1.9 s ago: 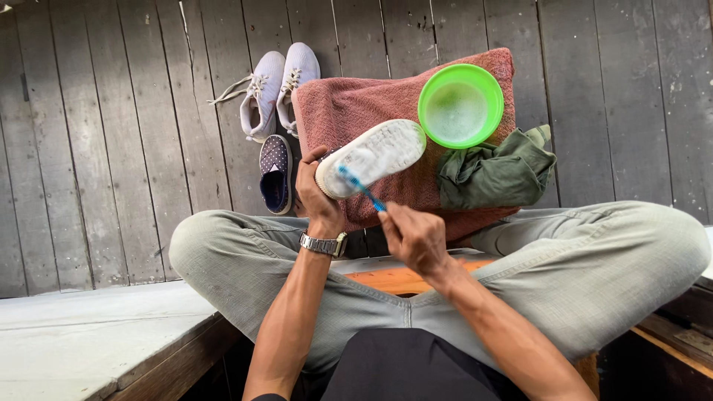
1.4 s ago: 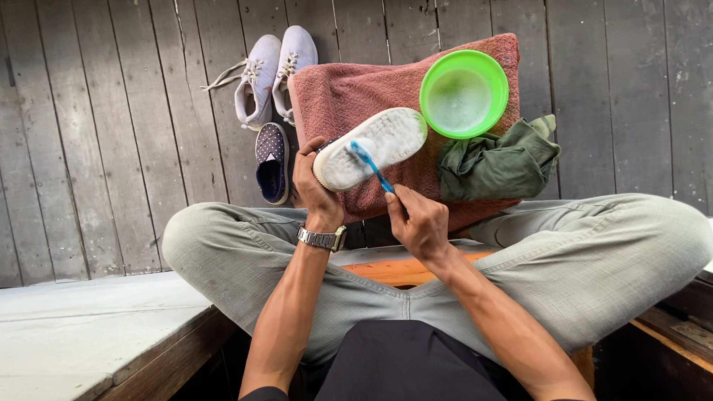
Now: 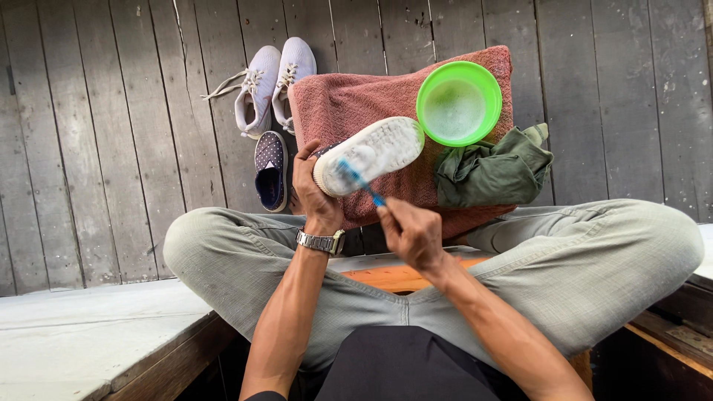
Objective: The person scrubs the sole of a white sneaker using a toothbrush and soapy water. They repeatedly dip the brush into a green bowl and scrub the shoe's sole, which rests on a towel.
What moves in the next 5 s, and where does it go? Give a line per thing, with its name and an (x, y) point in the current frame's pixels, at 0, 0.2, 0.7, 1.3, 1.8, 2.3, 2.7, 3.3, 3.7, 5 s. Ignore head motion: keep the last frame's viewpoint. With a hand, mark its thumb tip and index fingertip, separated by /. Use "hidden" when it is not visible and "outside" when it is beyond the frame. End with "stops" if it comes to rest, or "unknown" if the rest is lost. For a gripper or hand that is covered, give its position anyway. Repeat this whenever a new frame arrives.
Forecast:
blue toothbrush: (369, 190) (373, 184) (361, 200) (373, 188) (366, 197) (366, 200) (380, 185) (399, 172) (386, 180) (378, 183)
right hand: (378, 210)/(381, 205) (384, 204)/(385, 198) (375, 218)/(377, 211) (383, 208)/(383, 203) (376, 216)/(377, 210) (375, 220)/(377, 217) (386, 203)/(384, 205) (402, 194)/(398, 200) (392, 199)/(392, 201) (386, 204)/(386, 207)

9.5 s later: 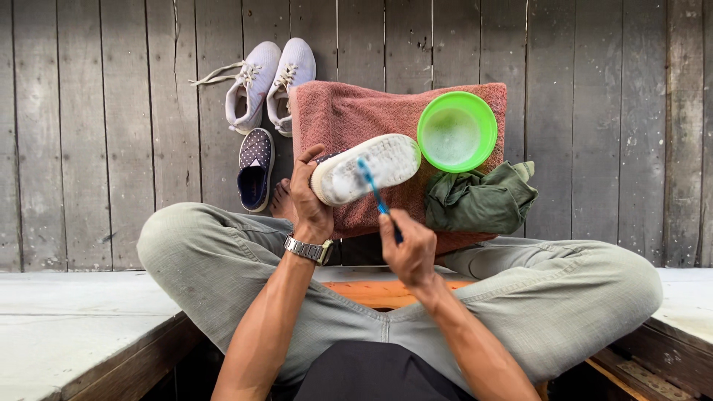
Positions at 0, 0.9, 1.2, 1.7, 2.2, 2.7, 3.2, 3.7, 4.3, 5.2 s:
blue toothbrush: (377, 196) (383, 189) (380, 190) (372, 200) (378, 192) (367, 202) (382, 188) (365, 206) (377, 194) (383, 187)
right hand: (383, 218)/(380, 220) (389, 209)/(389, 211) (389, 211)/(385, 216) (379, 221)/(379, 229) (386, 211)/(384, 218) (376, 223)/(377, 226) (387, 209)/(389, 215) (373, 226)/(374, 231) (386, 212)/(382, 219) (392, 205)/(387, 213)

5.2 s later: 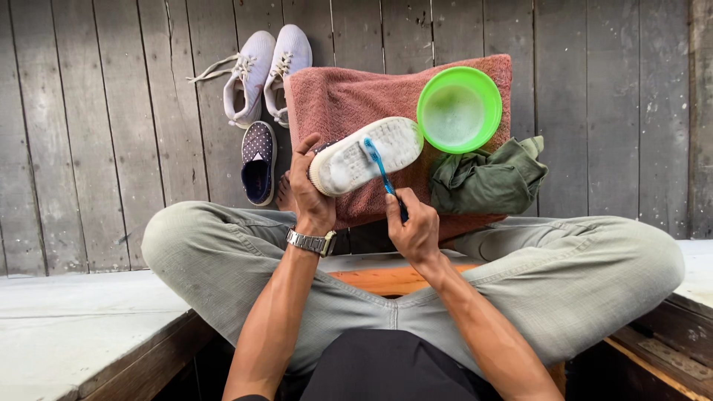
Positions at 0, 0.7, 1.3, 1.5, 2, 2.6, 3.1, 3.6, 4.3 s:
blue toothbrush: (384, 175) (384, 175) (375, 183) (370, 187) (379, 179) (372, 190) (384, 177) (371, 190) (377, 182)
right hand: (394, 194)/(390, 201) (390, 195)/(390, 200) (383, 204)/(385, 209) (379, 210)/(381, 214) (388, 197)/(389, 205) (379, 209)/(381, 215) (389, 197)/(390, 202) (379, 208)/(382, 211) (385, 203)/(386, 208)

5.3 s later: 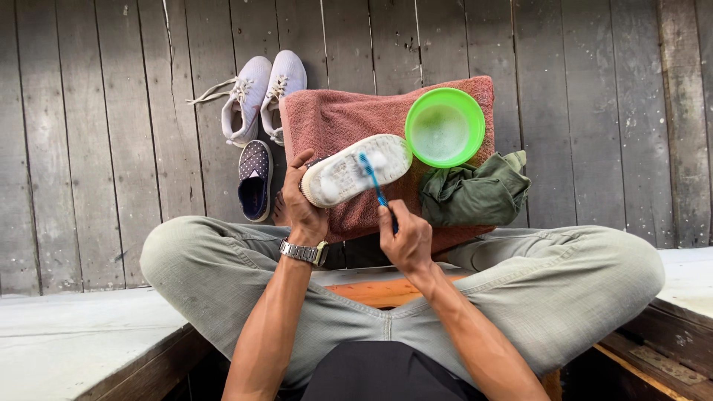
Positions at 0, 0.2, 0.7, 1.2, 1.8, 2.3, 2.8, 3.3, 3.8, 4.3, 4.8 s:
blue toothbrush: (377, 187) (382, 183) (375, 195) (370, 197) (371, 198) (362, 209) (357, 218) (366, 206) (370, 203) (382, 190) (383, 188)
left hand: (304, 169)/(310, 152) (305, 169)/(311, 152) (307, 169)/(311, 152) (307, 170)/(312, 152) (309, 172)/(314, 154) (312, 171)/(317, 153) (314, 171)/(319, 151) (319, 171)/(325, 150) (318, 171)/(323, 149) (312, 170)/(318, 149) (304, 168)/(309, 151)
right hand: (384, 208)/(385, 216) (387, 203)/(388, 209) (382, 214)/(381, 219) (378, 216)/(377, 222) (377, 216)/(376, 221) (370, 227)/(368, 232) (364, 235)/(366, 237) (369, 224)/(372, 227) (372, 221)/(374, 224) (385, 209)/(384, 215) (387, 209)/(389, 216)

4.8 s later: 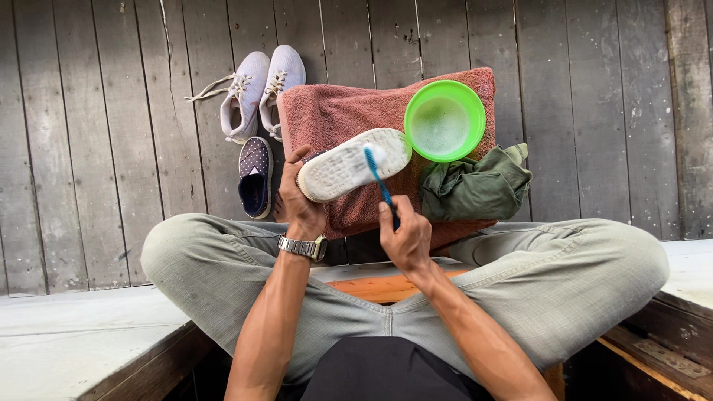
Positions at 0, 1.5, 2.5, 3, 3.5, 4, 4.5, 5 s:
blue toothbrush: (381, 184) (410, 169) (387, 184) (388, 186) (412, 175) (406, 172) (387, 183) (375, 191)
right hand: (386, 205)/(387, 211) (417, 182)/(406, 194) (392, 203)/(381, 217) (395, 205)/(379, 218) (416, 191)/(402, 205) (411, 187)/(396, 201) (394, 199)/(381, 215) (386, 211)/(372, 227)

